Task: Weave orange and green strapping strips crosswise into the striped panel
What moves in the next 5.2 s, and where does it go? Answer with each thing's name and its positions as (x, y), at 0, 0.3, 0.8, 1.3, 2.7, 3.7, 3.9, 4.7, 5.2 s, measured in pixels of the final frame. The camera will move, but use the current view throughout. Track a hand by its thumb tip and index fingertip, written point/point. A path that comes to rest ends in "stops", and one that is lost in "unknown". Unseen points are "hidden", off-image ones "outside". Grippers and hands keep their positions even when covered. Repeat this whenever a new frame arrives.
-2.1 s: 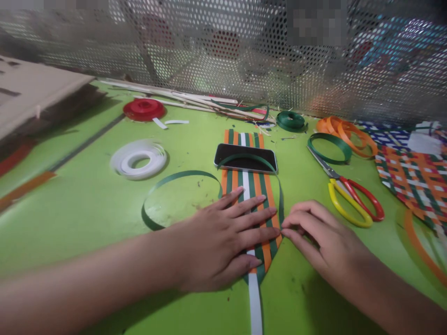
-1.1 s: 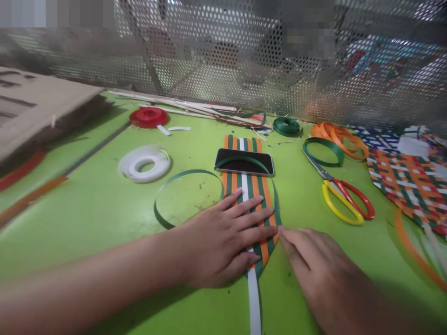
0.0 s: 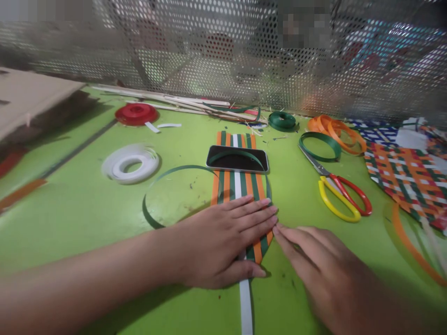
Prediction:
scissors with red and yellow handles: (330, 179) (330, 179) (330, 179) (331, 181) (343, 206) (333, 179) (336, 180) (335, 184) (334, 188)
green strapping strip: (263, 169) (263, 169) (263, 169) (263, 169) (263, 169) (263, 169) (263, 169) (278, 162) (306, 206)
left hand: (268, 278)/(282, 223) (268, 278)/(282, 223) (268, 279)/(280, 224) (269, 281)/(280, 223) (269, 280)/(277, 214) (269, 283)/(279, 220) (268, 284)/(279, 226) stops
right hand: (311, 264)/(272, 244) (285, 229)/(282, 229) (276, 231)/(290, 232) (313, 174)/(321, 173) (331, 168)/(345, 199) (331, 141)/(340, 164) (310, 162)/(329, 170) (275, 160)/(271, 153) (285, 191)/(298, 208)

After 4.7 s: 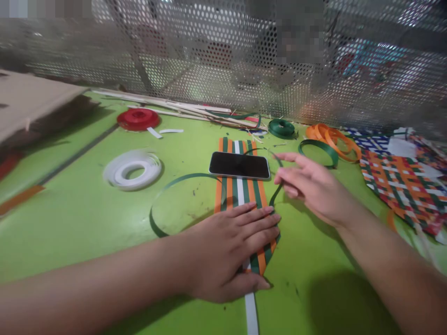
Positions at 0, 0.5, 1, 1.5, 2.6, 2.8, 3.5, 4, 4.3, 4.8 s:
green strapping strip: (281, 170) (308, 213) (299, 218) (292, 217) (289, 201) (286, 197) (275, 192) (270, 197) (271, 194) (271, 190)
right hand: (277, 168)/(272, 160) (287, 198)/(300, 215) (278, 198)/(291, 215) (274, 188)/(285, 206) (267, 183)/(270, 185) (266, 176)/(270, 179) (275, 182)/(268, 187) (270, 177)/(264, 178) (264, 191)/(262, 179) (268, 191)/(268, 174)

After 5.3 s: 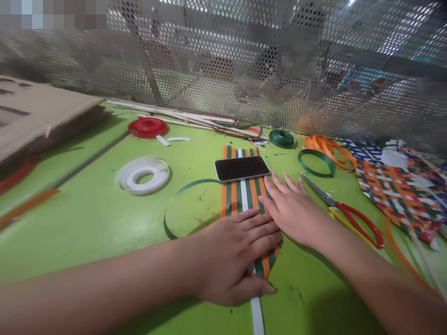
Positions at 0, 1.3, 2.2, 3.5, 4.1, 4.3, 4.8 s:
right hand: (261, 198)/(265, 178) (267, 202)/(262, 183) (239, 179)/(240, 152) (244, 177)/(245, 154) (257, 176)/(254, 162) (261, 180)/(255, 166) (261, 177)/(253, 166)

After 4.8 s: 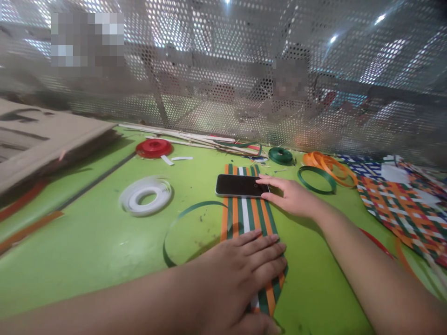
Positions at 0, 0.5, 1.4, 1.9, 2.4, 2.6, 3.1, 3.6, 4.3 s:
left hand: outside/(290, 264) outside/(292, 266) (279, 318)/(293, 267) (276, 307)/(292, 266) (277, 299)/(290, 266) (275, 300)/(291, 266) (275, 315)/(288, 267) (278, 326)/(288, 266) (277, 314)/(291, 266)
right hand: (262, 194)/(254, 183) (260, 204)/(258, 175) (257, 200)/(259, 173) (257, 200)/(259, 172) (254, 205)/(257, 172) (253, 205)/(257, 171) (252, 207)/(256, 173) (252, 207)/(254, 174) (252, 201)/(257, 173)

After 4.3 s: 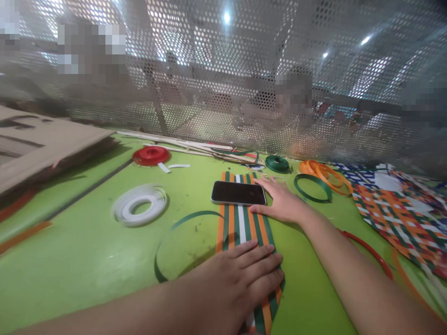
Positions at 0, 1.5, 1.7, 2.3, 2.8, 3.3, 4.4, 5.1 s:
green strapping strip: (166, 231) (166, 231) (166, 231) (166, 231) (166, 231) (166, 231) hidden (192, 243)
left hand: (274, 334)/(289, 279) (275, 318)/(291, 279) (273, 323)/(290, 281) (273, 316)/(289, 279) outside/(288, 277) outside/(288, 279) (247, 238)/(259, 238) (198, 271)/(201, 266)
right hand: (249, 209)/(254, 181) (240, 194)/(244, 183) (240, 194)/(244, 184) (253, 182)/(253, 177) (250, 188)/(250, 184) (240, 201)/(234, 190) (245, 199)/(236, 189) (248, 274)/(243, 281)

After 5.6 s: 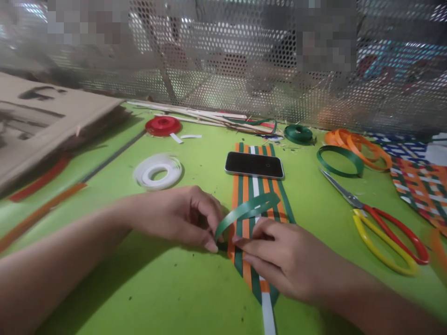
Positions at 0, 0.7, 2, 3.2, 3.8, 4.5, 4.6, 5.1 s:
green strapping strip: (236, 213) (247, 187) (258, 186) (250, 178) stops
left hand: (222, 245)/(225, 251) (230, 245)/(212, 246) (228, 237)/(224, 243) (225, 238)/(229, 242) (222, 240)/(236, 240) (230, 243)/(255, 207) (231, 241)/(253, 206) (236, 240)/(254, 200)
right hand: (250, 262)/(237, 256) (252, 266)/(237, 256) (261, 273)/(234, 271) (257, 270)/(228, 258) (254, 270)/(228, 256) (250, 275)/(229, 263) stops

